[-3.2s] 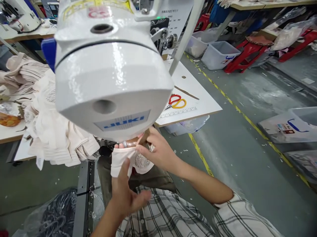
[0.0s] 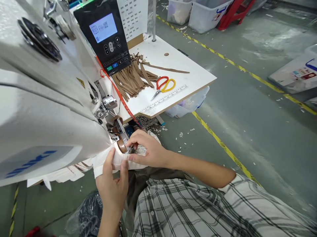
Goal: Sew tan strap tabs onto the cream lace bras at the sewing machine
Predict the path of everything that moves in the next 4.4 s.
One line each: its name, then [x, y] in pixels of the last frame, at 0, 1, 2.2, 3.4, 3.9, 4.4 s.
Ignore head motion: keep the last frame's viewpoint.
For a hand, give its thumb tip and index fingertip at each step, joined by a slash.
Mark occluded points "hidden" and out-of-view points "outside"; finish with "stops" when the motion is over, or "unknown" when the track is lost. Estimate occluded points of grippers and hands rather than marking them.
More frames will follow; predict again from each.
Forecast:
cream lace bra with tan straps: [121, 158] [147, 161] [136, 167] [135, 168] [141, 169] [157, 152]
left hand: [123, 161]/[112, 150] [133, 188]/[131, 172] [131, 188]/[135, 195] [127, 184]/[127, 183] [128, 177]/[125, 169] [130, 163]/[127, 155]
right hand: [128, 160]/[126, 147] [141, 172]/[142, 171] [137, 183]/[137, 183] [135, 186]/[136, 185] [134, 172]/[138, 172] [202, 130]/[195, 132]

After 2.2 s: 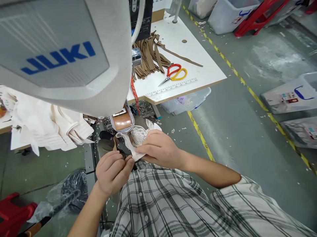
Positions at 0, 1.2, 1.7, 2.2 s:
cream lace bra with tan straps: [139, 140] [136, 141] [141, 144] [157, 133]
left hand: [130, 158]/[134, 163] [126, 154]/[126, 153] [127, 149]/[124, 143] [125, 142]/[123, 134]
right hand: [139, 152]/[138, 153] [134, 156]/[135, 157] [135, 143]/[137, 146] [211, 113]/[201, 118]

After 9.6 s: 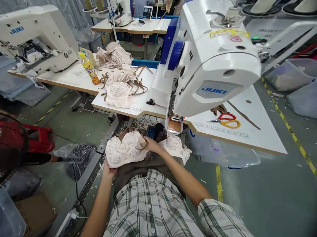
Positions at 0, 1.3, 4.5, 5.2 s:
stack of cream lace bras: [120, 89] [131, 82] [117, 146] [125, 148]
left hand: [111, 153]/[113, 153] [125, 83]/[127, 86] [107, 145]/[108, 145] [108, 139]/[109, 132]

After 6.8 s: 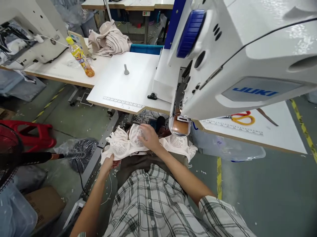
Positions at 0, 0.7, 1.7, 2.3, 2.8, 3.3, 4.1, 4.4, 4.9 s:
stack of cream lace bras: [126, 142] [128, 145] [134, 136] stops
cream lace bra with tan straps: hidden hidden outside [193, 167] [191, 151] [190, 160] [177, 142] [180, 146] [183, 160]
left hand: [115, 153]/[116, 158] [113, 139]/[114, 141] outside [173, 158]/[170, 161] [172, 137]/[169, 134] [193, 151]/[189, 154] [162, 130]/[158, 132] [170, 136]/[169, 134] [185, 153]/[186, 154]
right hand: [140, 135]/[139, 127] [122, 155]/[124, 134] outside [278, 170]/[282, 177] [274, 157]/[260, 158] [197, 156]/[197, 160] [225, 152]/[222, 152] [248, 160]/[245, 160] [190, 162]/[185, 163]

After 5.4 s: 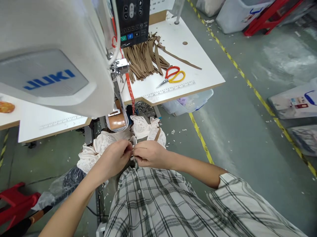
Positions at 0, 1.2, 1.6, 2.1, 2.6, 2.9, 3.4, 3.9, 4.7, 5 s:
cream lace bra with tan straps: [130, 153] [131, 150] [129, 150] [131, 148] [125, 138] [123, 136] [124, 132] [129, 125] [132, 125] [130, 126]
left hand: [130, 150]/[129, 154] [125, 146]/[129, 144] [125, 144]/[128, 144] [124, 137]/[125, 143] [107, 134]/[116, 125] [106, 131]/[113, 123] [111, 130]/[115, 121] [111, 127]/[115, 120] [114, 128]/[115, 121] [111, 128]/[113, 121]
right hand: [138, 155]/[138, 160] [136, 139]/[136, 141] [135, 141]/[134, 147] [129, 137]/[128, 138] [118, 121]/[126, 125] [122, 123]/[116, 119] [126, 121]/[117, 113] [121, 111]/[113, 109] stops

